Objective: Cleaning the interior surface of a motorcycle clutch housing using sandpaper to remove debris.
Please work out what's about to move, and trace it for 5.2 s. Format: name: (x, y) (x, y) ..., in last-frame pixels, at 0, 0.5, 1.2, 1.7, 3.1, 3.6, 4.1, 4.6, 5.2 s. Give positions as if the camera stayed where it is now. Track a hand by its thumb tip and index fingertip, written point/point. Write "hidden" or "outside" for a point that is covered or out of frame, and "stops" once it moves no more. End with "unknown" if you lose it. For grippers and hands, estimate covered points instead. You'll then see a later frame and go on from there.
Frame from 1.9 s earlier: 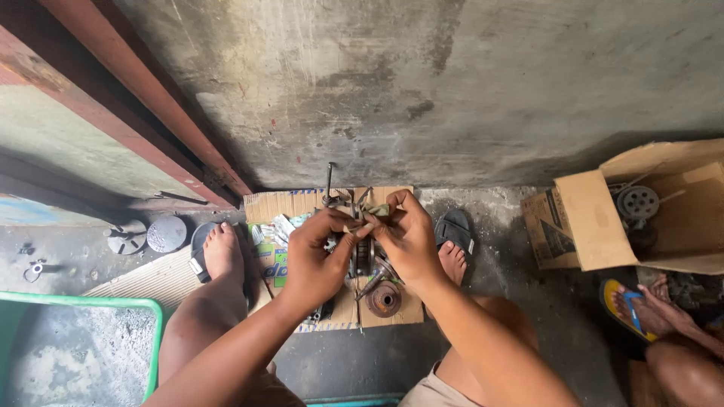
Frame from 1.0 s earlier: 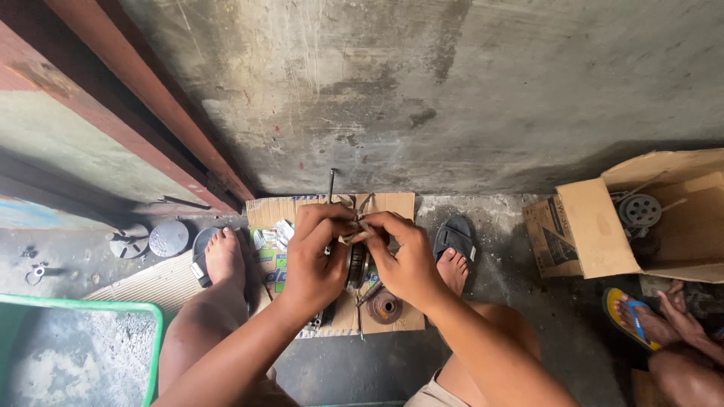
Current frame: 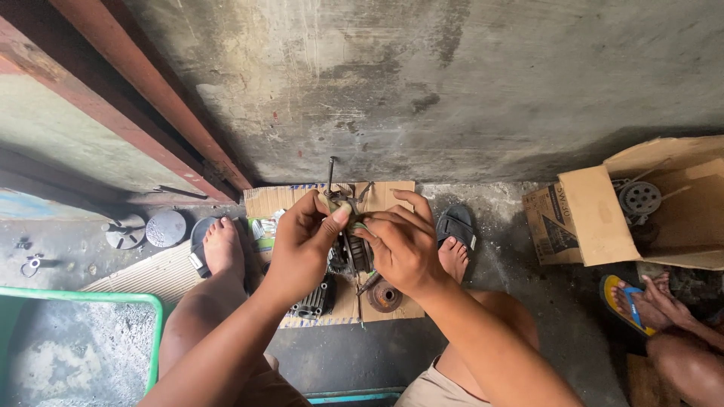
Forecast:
round metal clutch assembly: (358, 251) (353, 256) (356, 257) (347, 247) (374, 255) (365, 260) (356, 256) (353, 254) (384, 254)
olive-brown cloth-like strip: (350, 217) (345, 226) (350, 226) (350, 223) (371, 221) (366, 219) (357, 210) (360, 210) (404, 216)
left hand: (342, 210)/(332, 225) (327, 216)/(328, 224) (311, 206)/(313, 214) (300, 201)/(308, 213) (376, 232)/(362, 241) (375, 226)/(363, 236) (367, 216)/(362, 225) (357, 209)/(347, 196) (414, 288)/(378, 190)
right hand: (355, 229)/(369, 230) (374, 239)/(375, 242) (417, 236)/(411, 238) (396, 226)/(393, 243) (382, 208)/(378, 224) (355, 245)/(365, 231) (355, 233)/(350, 233) (355, 217)/(347, 229) (394, 221)/(386, 242)

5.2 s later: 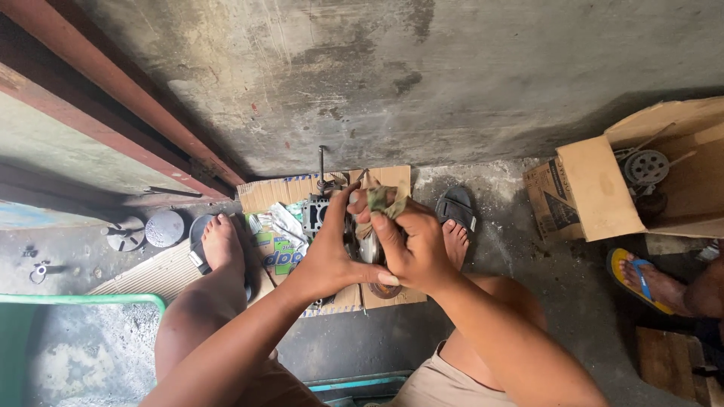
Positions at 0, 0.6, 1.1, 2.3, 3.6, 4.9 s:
round metal clutch assembly: (364, 244) (355, 239) (353, 232) (329, 208) (323, 210) (326, 214)
olive-brown cloth-like strip: (380, 203) (371, 204) (362, 208) (378, 160) (360, 218) (354, 214)
left hand: (397, 277)/(359, 178) (383, 270)/(350, 181) (375, 257)/(336, 176) (310, 192)/(314, 162) (280, 203)/(311, 157) (288, 206)/(315, 159)
right hand: (369, 210)/(364, 232) (361, 211)/(351, 221) (376, 220)/(360, 200) (404, 181)/(400, 160) (370, 233)/(368, 182) (369, 211)/(351, 204)

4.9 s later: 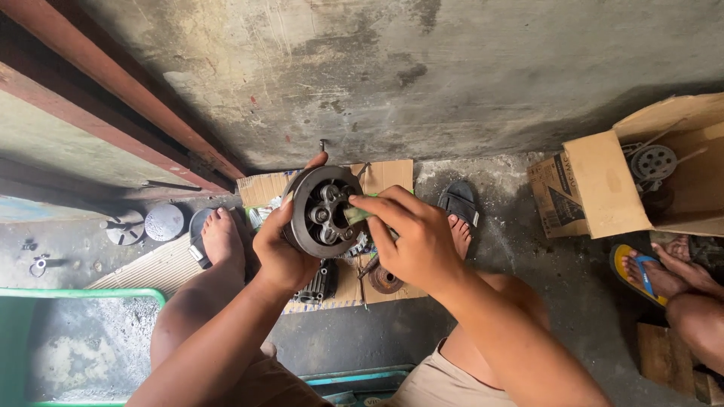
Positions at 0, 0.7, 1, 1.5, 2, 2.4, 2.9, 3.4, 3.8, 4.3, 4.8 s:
round metal clutch assembly: (327, 211) (331, 215) (327, 215) (323, 210) (319, 207) (318, 205) (324, 213) (322, 204) (324, 201) (333, 188) (334, 188)
left hand: (288, 203)/(316, 154) (290, 206)/(322, 161) (275, 201)/(314, 181) (282, 191)/(313, 184) (277, 191)/(305, 183) (280, 189)/(306, 185) (286, 193)/(309, 189) (285, 189)/(309, 183) (284, 184)/(312, 180) (316, 191)/(328, 188) (313, 187)/(326, 199)
right hand: (372, 210)/(353, 202) (349, 222)/(341, 226) (350, 223)/(338, 225) (351, 220)/(333, 213) (339, 216)/(338, 211) (326, 245)/(329, 202) (327, 251)/(328, 208) (328, 234)/(330, 202) (334, 232)/(336, 200) (341, 219)/(353, 182) (355, 205)/(361, 176)

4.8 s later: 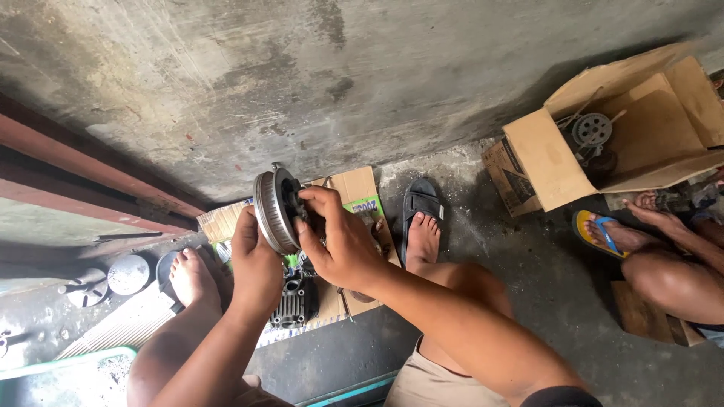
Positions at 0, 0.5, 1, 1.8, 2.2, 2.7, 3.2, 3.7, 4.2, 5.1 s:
round metal clutch assembly: (279, 211) (276, 212) (279, 215) (276, 221) (271, 243) (250, 248) (269, 225) (291, 203) (274, 228) (286, 248)
olive-brown cloth-like strip: hidden (310, 225) (239, 221) (232, 216) (226, 228) (214, 242) (236, 223) (257, 203) (224, 219) (241, 211)
left hand: (261, 213)/(277, 222) (233, 219)/(260, 226) (213, 229)/(233, 226) (194, 215)/(204, 213) (177, 218)/(188, 218) (165, 228)/(177, 225) (146, 222)/(172, 208) (270, 224)/(254, 208) (228, 215)/(247, 218) (246, 212)/(265, 230)
right hand: (298, 224)/(301, 195) (291, 231)/(296, 193) (297, 238)/(301, 200) (310, 226)/(288, 195) (300, 242)/(277, 215) (269, 261)/(268, 242) (296, 228)/(281, 212) (316, 195)/(302, 188) (292, 232)/(283, 213) (307, 255)/(317, 246)

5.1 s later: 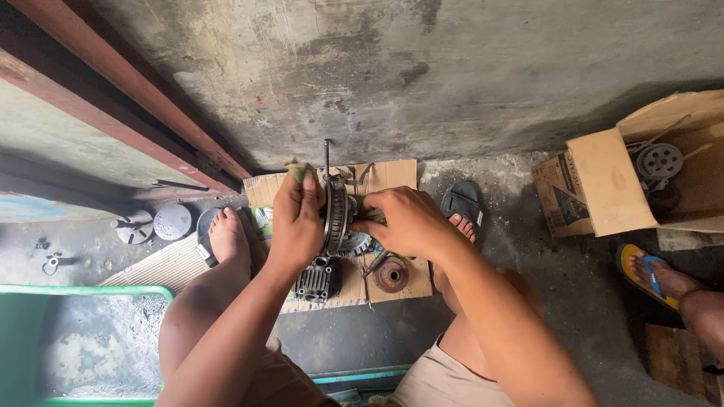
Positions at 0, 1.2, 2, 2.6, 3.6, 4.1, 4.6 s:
round metal clutch assembly: (336, 217) (347, 225) (339, 208) (354, 228) (356, 225) (365, 226) (372, 227)
olive-brown cloth-like strip: (301, 173) (344, 202) (343, 169) (339, 184) (346, 183) (359, 191) (370, 187)
left hand: (306, 174)/(321, 195) (321, 194)/(338, 205) (297, 183)/(313, 199) (330, 181)/(339, 159) (336, 183)/(346, 155) (365, 198)/(362, 191) (370, 211)/(375, 204)
right hand: (354, 227)/(364, 221) (371, 220)/(384, 227) (363, 199)/(363, 197) (359, 191)/(354, 189) (363, 181)/(356, 187) (382, 171)/(374, 182) (386, 174)/(380, 185)

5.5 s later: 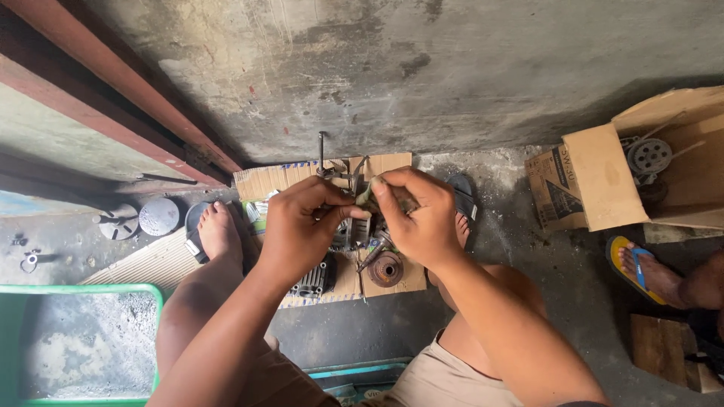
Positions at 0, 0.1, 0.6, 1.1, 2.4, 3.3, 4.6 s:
round metal clutch assembly: (359, 228) (357, 227) (374, 198) (377, 201) (357, 238) (349, 241) (362, 206)
olive-brown cloth-like strip: (363, 196) (365, 193) (366, 186) (369, 183) (363, 207) (353, 204) (403, 179)
left hand: (364, 206)/(351, 202) (362, 199)/(351, 201) (303, 178)/(296, 193) (302, 167)/(293, 184) (368, 215)/(359, 220) (354, 207)/(349, 208) (358, 208)/(354, 177)
right hand: (377, 182)/(372, 193) (392, 179)/(382, 191) (434, 178)/(430, 197) (442, 174)/(438, 196) (363, 195)/(357, 205) (338, 214)/(340, 222) (408, 169)/(397, 180)

